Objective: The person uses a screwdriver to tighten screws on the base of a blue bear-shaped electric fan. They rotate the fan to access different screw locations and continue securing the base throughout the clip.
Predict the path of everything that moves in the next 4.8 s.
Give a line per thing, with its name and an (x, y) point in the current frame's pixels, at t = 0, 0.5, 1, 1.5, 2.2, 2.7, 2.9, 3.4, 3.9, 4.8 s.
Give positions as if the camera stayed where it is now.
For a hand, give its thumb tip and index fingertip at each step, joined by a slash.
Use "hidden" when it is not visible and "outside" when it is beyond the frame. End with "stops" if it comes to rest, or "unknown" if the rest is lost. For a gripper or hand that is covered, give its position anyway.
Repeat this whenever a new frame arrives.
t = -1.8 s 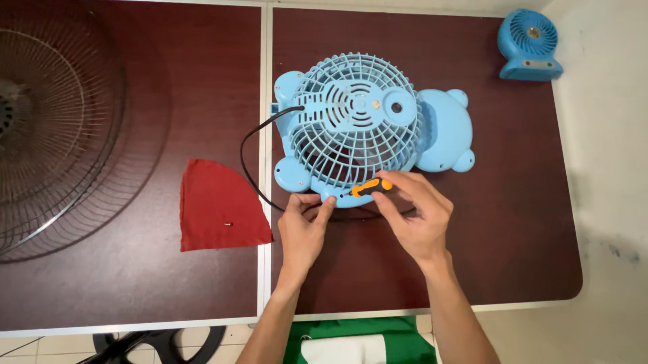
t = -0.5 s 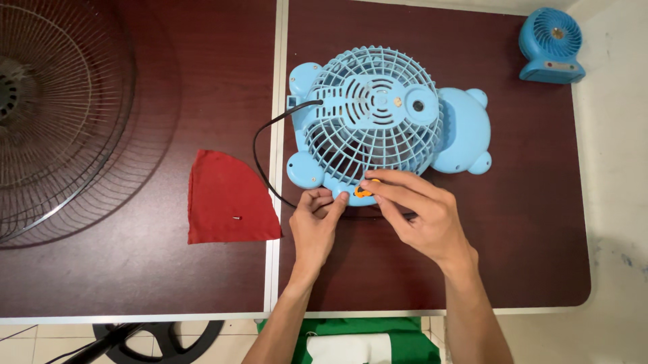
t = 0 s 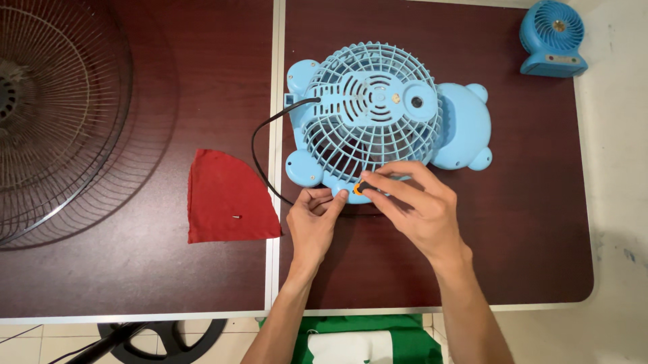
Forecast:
orange and black screwdriver: (361, 187) (362, 188) (362, 187) (360, 187) (361, 186) (377, 177) (358, 175) (344, 180) (330, 184) (333, 180)
left hand: (343, 192)/(333, 192) (344, 192)/(332, 192) (344, 191)/(332, 191) (343, 190)/(332, 191) (343, 190)/(333, 192) (323, 194)/(314, 197) (308, 186)/(282, 161) (331, 201)/(312, 173) (330, 200)/(322, 184) (330, 199)/(321, 180)
right hand: (369, 191)/(368, 171) (370, 188)/(372, 171) (364, 189)/(369, 171) (367, 192)/(366, 177) (366, 191)/(370, 173) (392, 174)/(407, 158) (378, 171)/(388, 155) (355, 178)/(364, 158) (336, 190)/(333, 168) (325, 184)/(336, 161)

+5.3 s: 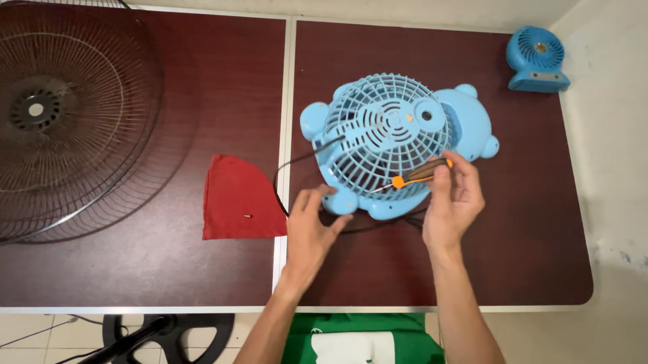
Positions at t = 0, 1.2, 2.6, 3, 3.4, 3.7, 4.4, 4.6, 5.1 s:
blue bear-shaped electric fan: (392, 140) (407, 157) (408, 123) stops
orange and black screwdriver: (411, 177) (441, 198) (396, 199) (393, 202) (389, 201) (388, 199) stops
left hand: (348, 219)/(332, 192) (335, 193)/(338, 152) (377, 214)/(366, 195) stops
right hand: (441, 168)/(445, 154) (478, 198)/(485, 183) (400, 199)/(411, 187) (399, 203)/(408, 192) (392, 205)/(404, 190) (388, 201)/(401, 186) (389, 202)/(392, 187) (390, 207)/(393, 193) (388, 204)/(387, 187)

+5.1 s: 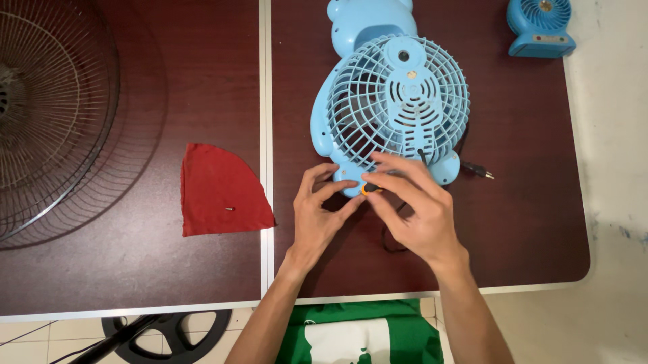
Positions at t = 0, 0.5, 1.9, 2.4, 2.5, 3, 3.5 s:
right hand: (373, 195)/(370, 177) (374, 194)/(371, 172) (375, 192)/(372, 177) (380, 180)/(376, 161) (380, 181)/(379, 162) (365, 179)/(380, 162) (371, 183)/(376, 164)

